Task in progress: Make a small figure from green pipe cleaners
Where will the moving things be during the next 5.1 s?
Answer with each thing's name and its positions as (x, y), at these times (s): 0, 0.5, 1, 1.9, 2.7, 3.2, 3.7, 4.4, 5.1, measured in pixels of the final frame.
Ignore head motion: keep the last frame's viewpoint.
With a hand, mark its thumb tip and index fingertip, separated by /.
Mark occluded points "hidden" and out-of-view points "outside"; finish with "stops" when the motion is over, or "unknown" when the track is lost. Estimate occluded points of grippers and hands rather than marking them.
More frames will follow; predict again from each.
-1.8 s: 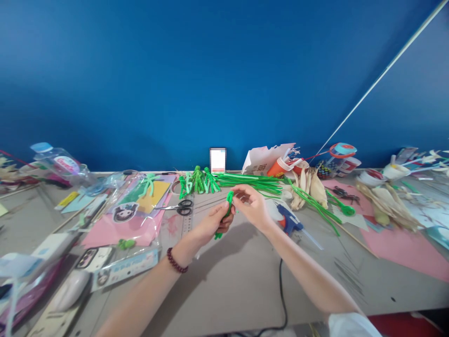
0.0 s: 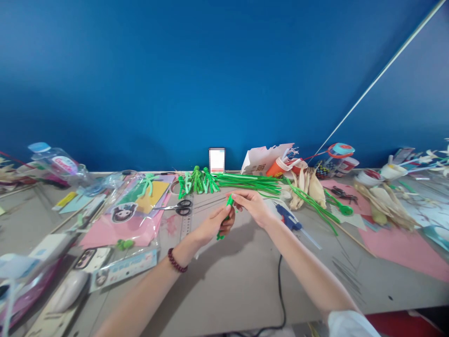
green pipe cleaner figure: (226, 216) (225, 216) (221, 216) (218, 213) (218, 213) (217, 212) (217, 212) (215, 210) (214, 209)
long green pipe cleaner: hidden hidden hidden (260, 170) (253, 177) (255, 184) (255, 190) (250, 204) (254, 208)
left hand: (231, 205)/(229, 218) (228, 206)/(229, 215) (224, 205)/(225, 213) (220, 203)/(224, 209) (219, 203)/(223, 208) (219, 202)/(222, 208) (219, 203)/(223, 207) (218, 200)/(216, 208) (214, 197)/(216, 208)
right hand: (233, 195)/(226, 195) (228, 200)/(223, 201) (250, 187)/(245, 185) (240, 173)/(235, 171) (239, 177)/(239, 176) (240, 185)/(239, 183) (228, 184)/(227, 180) (238, 201)/(223, 197) (234, 204)/(222, 200)

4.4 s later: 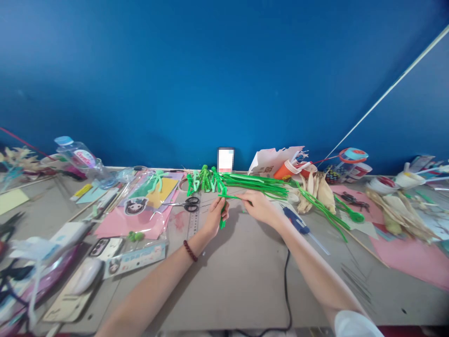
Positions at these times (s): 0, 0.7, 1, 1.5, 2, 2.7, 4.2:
left hand: (227, 198)/(224, 206) (223, 195)/(224, 206) (228, 198)/(227, 206) (229, 199)/(230, 211) (229, 197)/(232, 205) (230, 199)/(230, 203) (234, 197)/(234, 201)
right hand: (246, 200)/(231, 196) (242, 203)/(230, 199) (233, 203)/(230, 198) (234, 200)/(232, 200) stops

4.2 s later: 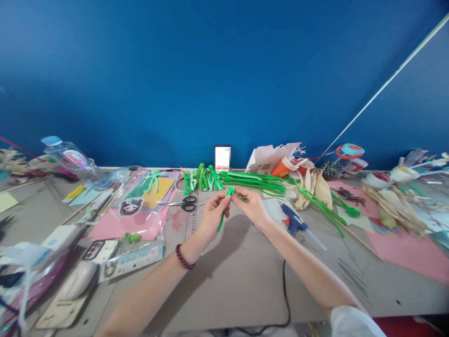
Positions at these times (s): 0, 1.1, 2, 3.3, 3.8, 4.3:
long green pipe cleaner: (251, 205) (257, 212) stops

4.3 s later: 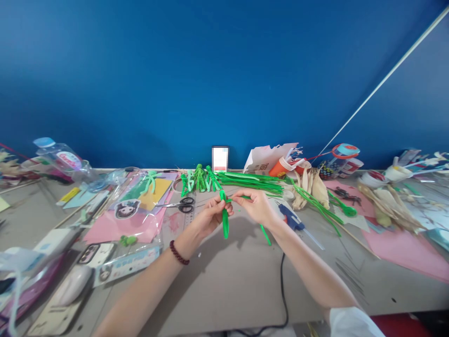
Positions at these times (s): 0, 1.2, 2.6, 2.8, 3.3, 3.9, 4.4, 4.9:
green pipe cleaner figure: (224, 213) (225, 199) (224, 210) (224, 202) (222, 199) (223, 207) stops
long green pipe cleaner: (256, 213) (253, 214) (247, 223) (248, 223) (248, 225) (250, 224) stops

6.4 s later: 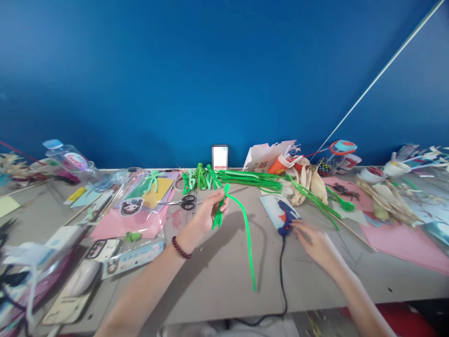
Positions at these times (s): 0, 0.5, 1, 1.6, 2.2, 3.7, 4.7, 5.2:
green pipe cleaner figure: (220, 207) (226, 210) (225, 209) (225, 209) (224, 197) (225, 208) (224, 199) (232, 198)
long green pipe cleaner: (248, 229) (253, 236) (253, 228) (259, 224) (260, 221) (255, 225) (249, 199) (217, 173)
left hand: (225, 194)/(221, 202) (229, 198)/(227, 203) (228, 199)/(227, 203) (229, 200)/(228, 202) (229, 197)/(226, 199) (229, 197)/(227, 199) (227, 200)/(229, 196) (235, 199)/(234, 201)
right hand: (297, 229)/(290, 226) (299, 237)/(286, 229) (237, 198)/(235, 200) (232, 199)/(232, 202) (234, 198)/(234, 200) (234, 197)/(233, 200) (239, 194)/(233, 189) (241, 194)/(238, 193)

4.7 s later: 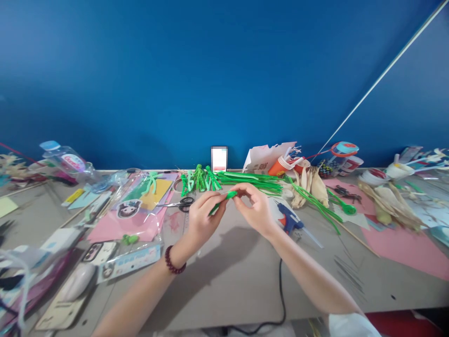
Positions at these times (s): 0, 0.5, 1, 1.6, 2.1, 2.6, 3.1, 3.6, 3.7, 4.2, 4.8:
long green pipe cleaner: (247, 203) (214, 176) (206, 183) (193, 183) (197, 172) (194, 174) (206, 177) (208, 170) (207, 166) (211, 173) (213, 175)
left hand: (225, 204)/(227, 200) (232, 203)/(232, 204) (230, 204)/(229, 206) (230, 205)/(229, 208) (229, 203)/(228, 205) (229, 206)/(229, 208) (235, 206)/(232, 210) (236, 201)/(235, 203) stops
right hand: (236, 197)/(231, 192) (239, 198)/(236, 197) (235, 200)/(235, 202) (234, 202)/(235, 205) (233, 206)/(234, 208) (234, 205)/(234, 210) (237, 199)/(238, 207) (239, 198)/(237, 201) (238, 201)/(236, 204) (240, 198)/(240, 202) (237, 200)/(235, 202)

